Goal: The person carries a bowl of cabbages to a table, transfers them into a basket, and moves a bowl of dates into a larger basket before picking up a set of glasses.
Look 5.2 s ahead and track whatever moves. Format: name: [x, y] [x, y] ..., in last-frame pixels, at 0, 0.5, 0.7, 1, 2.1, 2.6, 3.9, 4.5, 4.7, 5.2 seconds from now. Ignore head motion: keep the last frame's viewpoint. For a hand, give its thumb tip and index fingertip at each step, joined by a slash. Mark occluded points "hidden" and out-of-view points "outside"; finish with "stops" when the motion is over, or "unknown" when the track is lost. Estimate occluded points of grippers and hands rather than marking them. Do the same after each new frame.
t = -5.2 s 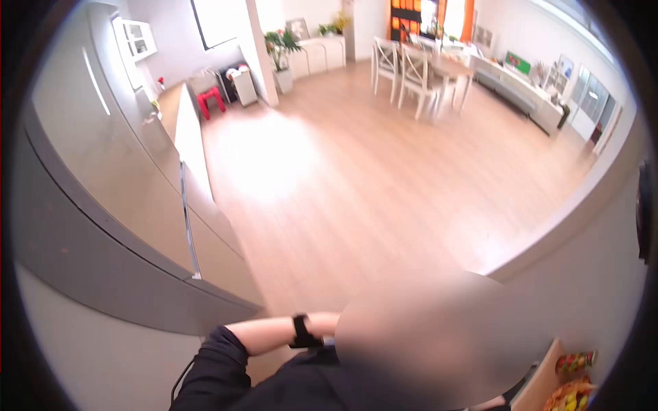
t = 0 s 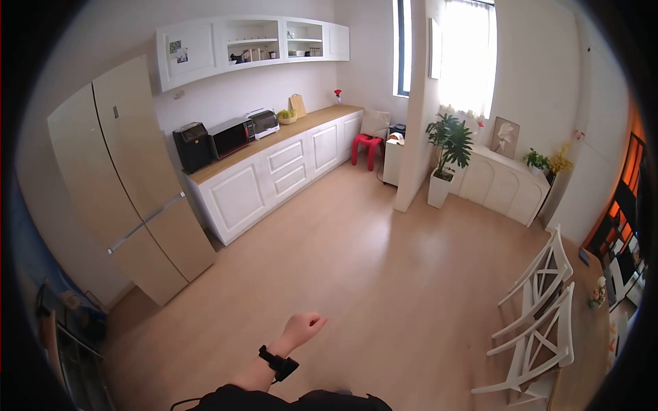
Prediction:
cream plastic colander bowl: [287, 120] [287, 120] [287, 120] [287, 120] [287, 120] [287, 120] [287, 120] [289, 119] [290, 117] [300, 123]

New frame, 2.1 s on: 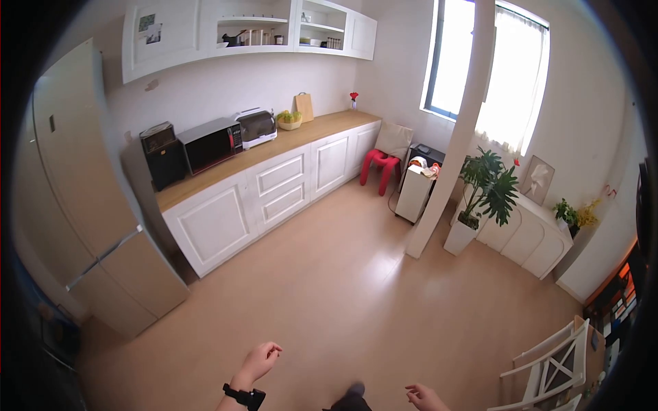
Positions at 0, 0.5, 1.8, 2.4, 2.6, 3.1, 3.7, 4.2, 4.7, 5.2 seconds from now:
cream plastic colander bowl: [290, 124] [290, 124] [290, 124] [291, 125] [292, 123] [304, 132] [314, 148] [283, 176] [217, 210] [134, 264]
yellow cabbage: hidden [287, 114] [287, 114] [289, 114] [290, 112] [300, 119] [309, 132] [273, 161] [201, 192] [115, 245]
green cabbage: hidden hidden [294, 105] [285, 112] [287, 110] [298, 116] [314, 127] [277, 157] [204, 186] [107, 246]
green cabbage: hidden hidden [297, 110] [290, 118] [292, 115] [307, 123] [324, 134] [291, 161] [222, 187] [126, 247]
green cabbage: hidden hidden [304, 108] [298, 116] [299, 113] [312, 118] [322, 127] [289, 150] [217, 175] [128, 227]
left hand: [276, 353]/[278, 352] [312, 251]/[312, 253] [307, 133]/[303, 135] [281, 128]/[281, 132] [285, 127]/[284, 129] [298, 139]/[297, 142] [317, 158]/[311, 164] [288, 183]/[281, 193] [227, 222]/[220, 236] [142, 288]/[141, 300]
right hand: [412, 397]/[410, 391] [407, 251]/[406, 248] [365, 136]/[363, 138] [353, 126]/[352, 128] [349, 125]/[348, 128] [340, 128]/[338, 131] [304, 147]/[294, 147] [270, 178]/[260, 182] [204, 212]/[195, 220] [132, 257]/[124, 262]

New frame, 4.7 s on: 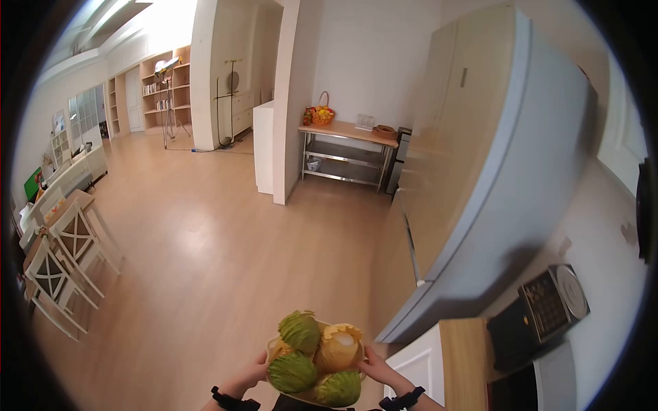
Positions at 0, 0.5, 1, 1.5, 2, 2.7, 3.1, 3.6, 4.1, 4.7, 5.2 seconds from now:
cream plastic colander bowl: [316, 368] [326, 220] [341, 160] [348, 136] [364, 126] [363, 121] [363, 121] [362, 124] stops
yellow cabbage: [338, 347] [342, 200] [350, 148] [356, 128] [371, 120] [368, 117] [368, 118] [366, 122] stops
green cabbage: [300, 332] [320, 197] [336, 147] [346, 128] [363, 120] [361, 117] [361, 118] [358, 121] stops
green cabbage: [292, 372] [311, 222] [332, 161] [341, 136] [359, 126] [358, 122] [358, 123] [355, 126] stops
green cabbage: [338, 388] [339, 229] [350, 162] [353, 138] [368, 127] [367, 122] [367, 123] [365, 126] stops
left hand: [282, 364]/[281, 347] [301, 232]/[301, 232] [320, 174]/[319, 176] [335, 144]/[335, 146] [353, 134]/[354, 136] [352, 129]/[352, 131] [354, 126]/[354, 128] [350, 131]/[351, 133] stops
right hand: [353, 360]/[357, 344] [349, 237]/[358, 231] [351, 173]/[355, 168] [355, 147]/[362, 146] [368, 132]/[375, 130] [367, 124]/[371, 122] [366, 126]/[370, 125] stops

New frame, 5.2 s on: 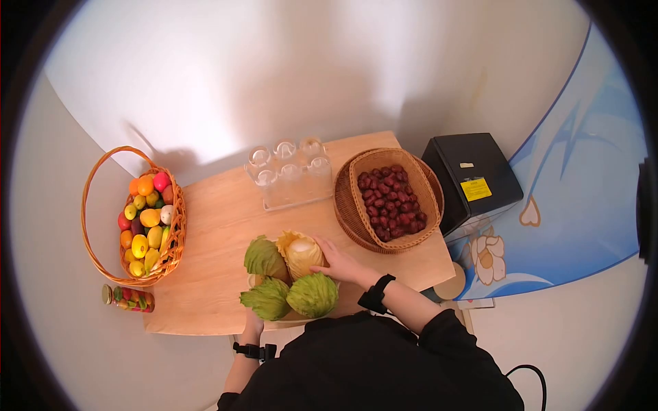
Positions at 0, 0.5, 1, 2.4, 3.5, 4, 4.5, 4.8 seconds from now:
yellow cabbage: [301, 255] [285, 261] [330, 237] [342, 256] stops
green cabbage: [266, 260] [255, 265] [256, 265] [280, 225] stops
green cabbage: [267, 299] [263, 304] [263, 305] [263, 305] [290, 209] [282, 207] [273, 206] [273, 206]
green cabbage: [313, 295] [307, 298] [303, 301] [315, 213] [321, 210] stops
rectangular wicker basket: [394, 198] [394, 198] [394, 198] [394, 198] [395, 198] [396, 196] [412, 203] [406, 214]
pile of red dates: [391, 202] [391, 202] [391, 202] [391, 202] [391, 201] [394, 201] [410, 209] [404, 219]
left hand: [261, 294]/[264, 287] [255, 301]/[257, 292] [248, 278]/[229, 251] [266, 224]/[261, 217] [272, 229]/[284, 192] [267, 235]/[270, 200] [266, 262]/[265, 239] [283, 276]/[279, 245]
right hand: [311, 269]/[313, 235] [295, 276]/[294, 239] [337, 248]/[344, 209] [317, 224]/[334, 193] [428, 225]/[443, 213] [432, 222]/[429, 218] [458, 234]/[455, 226] [464, 238]/[459, 226]

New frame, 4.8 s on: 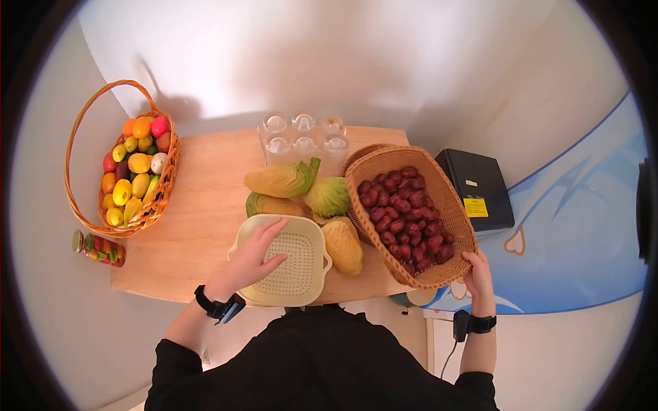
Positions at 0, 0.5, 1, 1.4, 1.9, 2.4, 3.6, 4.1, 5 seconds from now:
rectangular wicker basket: [411, 216] [349, 244] [332, 236] [324, 241] [290, 258] [274, 253] [282, 246] [300, 234] [355, 187]
pile of red dates: [405, 220] [343, 248] [323, 240] [307, 246] [266, 266] [237, 277] [276, 284] [274, 279] [267, 270]
left hand: [286, 256]/[288, 222] [240, 259]/[227, 241] [232, 281]/[234, 264] [235, 285]/[236, 266] [246, 287]/[244, 265] [243, 289]/[239, 268] [252, 287]/[244, 263] [252, 287]/[245, 263] [239, 297]/[237, 274]
right hand: [464, 252]/[461, 240] [422, 232]/[410, 220] [400, 207]/[386, 195] [379, 203]/[367, 195] [326, 211]/[309, 194] [303, 217]/[285, 200] [344, 248]/[303, 245] [369, 236]/[336, 231] [442, 183]/[440, 162]

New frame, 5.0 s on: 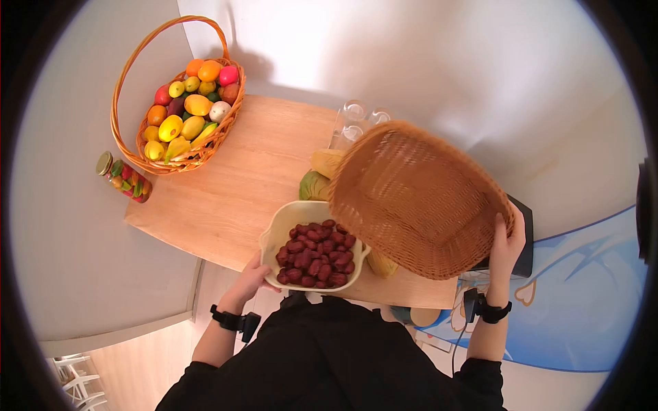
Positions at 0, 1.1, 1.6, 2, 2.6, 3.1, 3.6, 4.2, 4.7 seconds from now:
cream plastic colander bowl: [314, 246] [217, 195] stops
green cabbage: [316, 187] [316, 187] [316, 187] [316, 187] [327, 199] [330, 200] [288, 194] [271, 244] [269, 235]
green cabbage: [384, 191] [384, 191] [384, 191] [374, 194] [404, 197] [348, 259] [344, 250] [299, 238] [305, 226]
rectangular wicker basket: [421, 199] [337, 242] [296, 266] [301, 259] stops
pile of red dates: [316, 254] [221, 198] [228, 196] stops
left hand: [267, 272]/[271, 248] [218, 233]/[218, 228] [237, 270]/[238, 253] [247, 264]/[243, 245] [312, 195]/[305, 176] [311, 207]/[325, 178] [266, 213]/[277, 173] [255, 249]/[278, 220] [272, 243]/[278, 200]
right hand: [500, 220]/[504, 202] [405, 229]/[398, 217] [346, 236]/[345, 226] [380, 211]/[392, 180] [404, 220]/[422, 186] [352, 278]/[357, 238] [349, 266]/[356, 228] [296, 244]/[294, 206] [354, 204]/[361, 181]

